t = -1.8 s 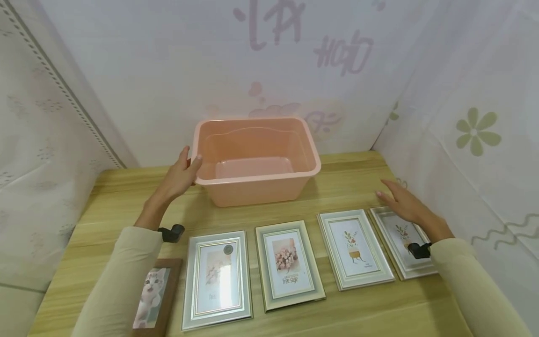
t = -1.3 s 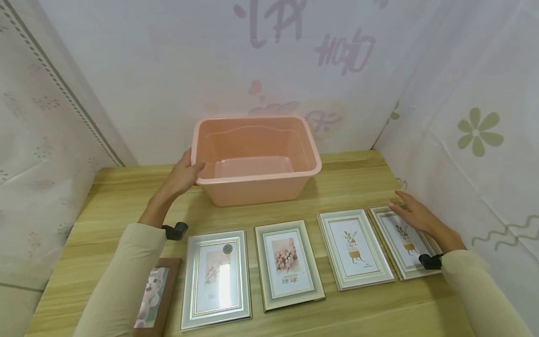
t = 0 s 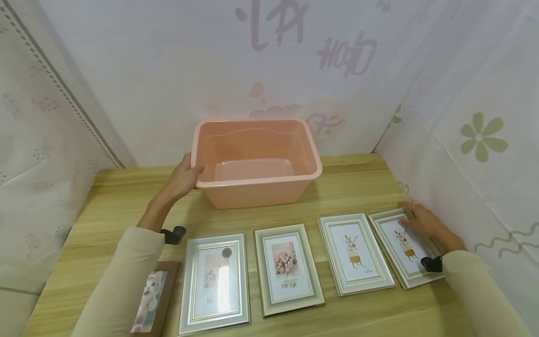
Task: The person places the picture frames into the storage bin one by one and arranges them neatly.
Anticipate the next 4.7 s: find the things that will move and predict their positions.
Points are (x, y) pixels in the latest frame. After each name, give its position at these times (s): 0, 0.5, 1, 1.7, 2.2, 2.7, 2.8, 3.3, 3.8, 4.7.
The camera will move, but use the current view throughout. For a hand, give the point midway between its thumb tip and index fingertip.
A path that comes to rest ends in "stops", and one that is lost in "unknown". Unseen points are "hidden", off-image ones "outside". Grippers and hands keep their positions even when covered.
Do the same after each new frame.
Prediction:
cream picture frame with potted plant print: (405, 247) (405, 247) (407, 243) (411, 224) (409, 205) (398, 181) (397, 177) (390, 158) (376, 139) (351, 116)
right hand: (396, 214) (400, 213) (402, 207) (414, 187) (420, 170) (419, 154) (419, 153) (414, 133) (408, 114) (383, 91)

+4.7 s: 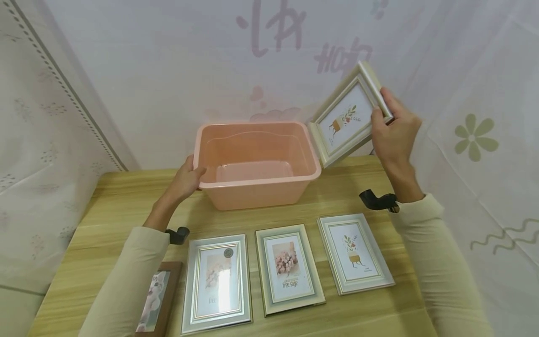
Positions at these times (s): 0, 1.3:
cream picture frame with potted plant print: (347, 118) (303, 138)
right hand: (377, 95) (317, 121)

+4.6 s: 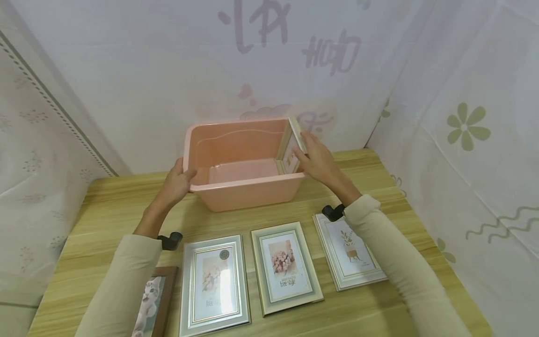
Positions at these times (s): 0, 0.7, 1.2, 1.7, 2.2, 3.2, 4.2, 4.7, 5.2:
white picture frame with potted plant print: (350, 249) (350, 249) (350, 249) (350, 249) (350, 249) (351, 250) (353, 233) (353, 214) (344, 201)
right hand: (291, 138) (309, 149) (321, 170) (334, 193) (339, 207) (342, 218) (353, 198) (358, 182) (357, 167)

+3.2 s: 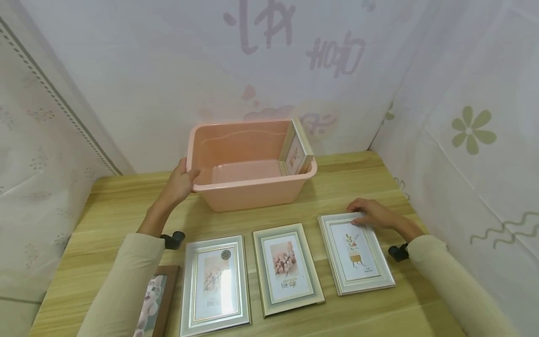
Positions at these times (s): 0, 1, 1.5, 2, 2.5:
white picture frame with potted plant print: (355, 252) (359, 234) (358, 216) (352, 202) (346, 185)
right hand: (345, 220) (356, 200) (361, 184) (361, 169) (361, 151)

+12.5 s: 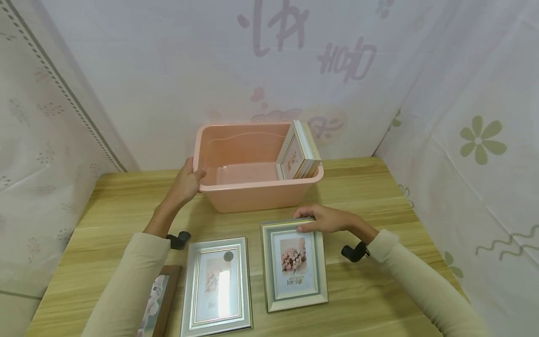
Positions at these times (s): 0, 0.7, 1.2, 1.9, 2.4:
gold-edged picture frame with pink bouquet print: (294, 265) (295, 246) (293, 223) (298, 187) (301, 168)
right hand: (291, 230) (291, 210) (294, 189) (304, 153) (305, 131)

